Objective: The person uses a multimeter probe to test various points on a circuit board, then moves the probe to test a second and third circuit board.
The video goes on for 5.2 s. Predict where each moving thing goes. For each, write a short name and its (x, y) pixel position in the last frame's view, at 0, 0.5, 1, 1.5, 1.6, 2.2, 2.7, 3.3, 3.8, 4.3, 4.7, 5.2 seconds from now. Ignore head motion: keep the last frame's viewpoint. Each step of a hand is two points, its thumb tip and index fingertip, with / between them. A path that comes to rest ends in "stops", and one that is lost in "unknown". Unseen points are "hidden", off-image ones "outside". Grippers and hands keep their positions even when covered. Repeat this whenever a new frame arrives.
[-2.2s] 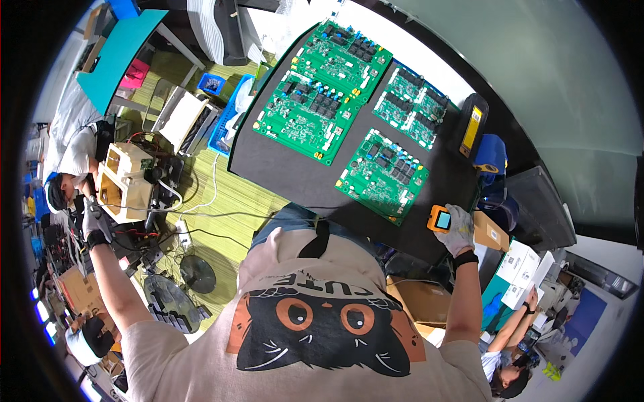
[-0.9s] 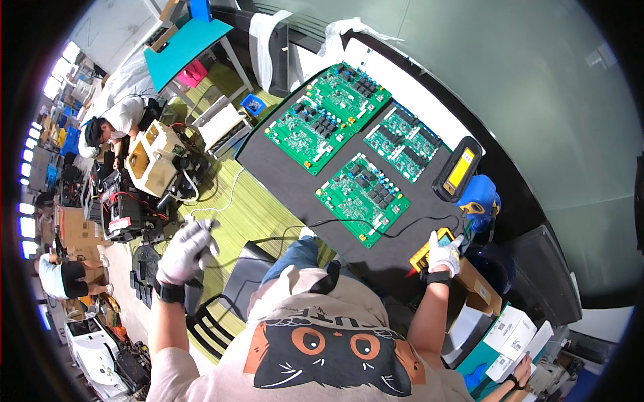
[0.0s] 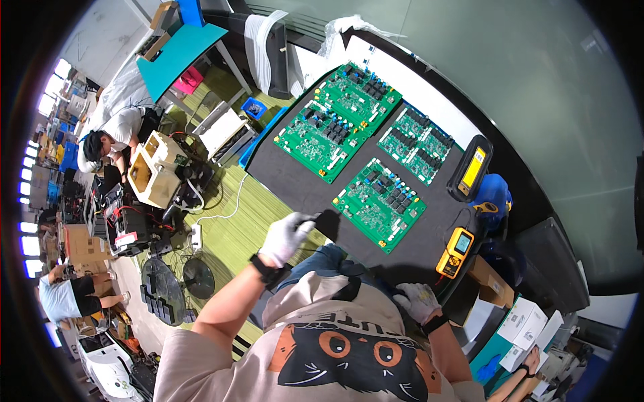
black test probe with cable: (309, 219) (327, 217) (326, 211) (327, 209) (325, 208) (328, 208) (328, 210) (329, 208) (325, 204) (331, 203) stops
left hand: (309, 225)/(307, 220) (333, 222)/(330, 215) (331, 213)/(327, 210) (330, 211)/(326, 208) (330, 211)/(326, 208) (329, 212)/(327, 208) (332, 214)/(327, 209) (331, 213)/(326, 208) (327, 207)/(323, 204) (336, 207)/(330, 206) stops
right hand: (396, 295)/(398, 288) (392, 310)/(392, 306) (404, 266)/(407, 255) (404, 249)/(407, 246) (405, 248)/(407, 247) (406, 245)/(410, 245) (406, 245)/(410, 244) (402, 241)/(408, 241) (402, 236)/(405, 246) stops

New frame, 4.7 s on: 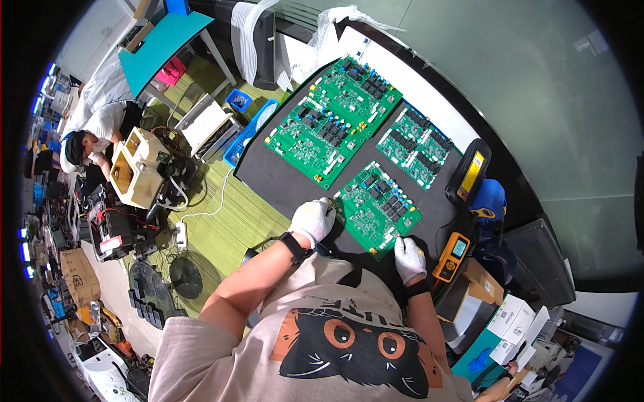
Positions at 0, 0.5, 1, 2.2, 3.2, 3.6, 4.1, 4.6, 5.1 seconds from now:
black test probe with cable: (329, 208) (331, 205) (327, 206) (323, 218) (329, 217) (323, 221) (293, 232) (294, 230) (283, 228)
left hand: (333, 211)/(325, 210) (332, 209)/(327, 208) (333, 211)/(322, 206) (329, 218)/(324, 216) (335, 217)/(328, 217) (328, 223)/(322, 218) (297, 235)/(292, 231) (299, 233)/(294, 228) (289, 230)/(284, 228)
right hand: (398, 239)/(401, 245) (398, 239)/(401, 245) (397, 243)/(399, 242) (397, 243)/(400, 248) (400, 245)/(403, 251) (397, 246)/(401, 253) (335, 226)/(342, 208) (332, 232)/(337, 215) (326, 251)/(327, 234)

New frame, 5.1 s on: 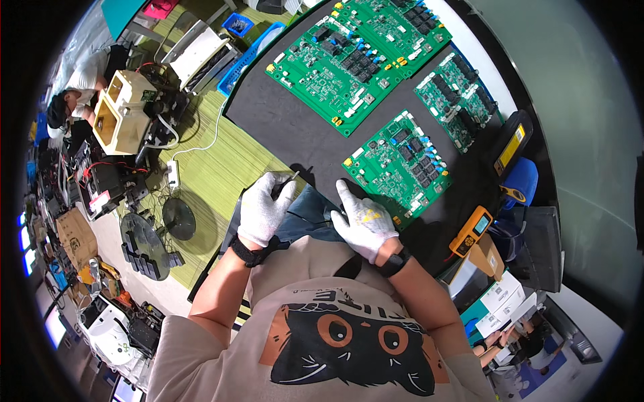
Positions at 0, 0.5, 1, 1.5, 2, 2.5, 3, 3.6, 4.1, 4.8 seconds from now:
black test probe with cable: (286, 182) (296, 181) (328, 177) (345, 166) (348, 162) (351, 156) (352, 155) (349, 161) (356, 153) (356, 154)
left hand: (294, 185)/(287, 182) (302, 184)/(296, 179) (332, 182)/(324, 175) (349, 171)/(340, 165) (349, 168)/(341, 164) (347, 166)/(342, 163) (351, 167)/(341, 162) (351, 167)/(339, 162) (357, 159)/(348, 154) (360, 158)/(348, 152)
right hand: (338, 212)/(340, 189) (331, 219)/(323, 216) (416, 230)/(411, 216) (422, 238)/(421, 234) stops

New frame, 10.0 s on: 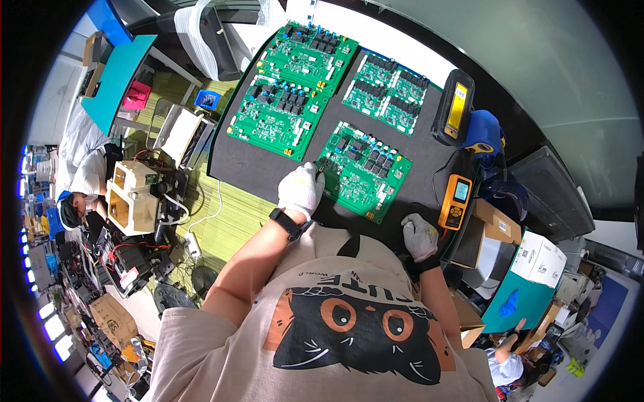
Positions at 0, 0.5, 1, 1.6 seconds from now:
black test probe with cable: (318, 172) (320, 170) (333, 200) (343, 208)
left hand: (322, 175)/(311, 173) (322, 172)/(312, 172) (338, 199)/(330, 195) (347, 212)/(340, 207)

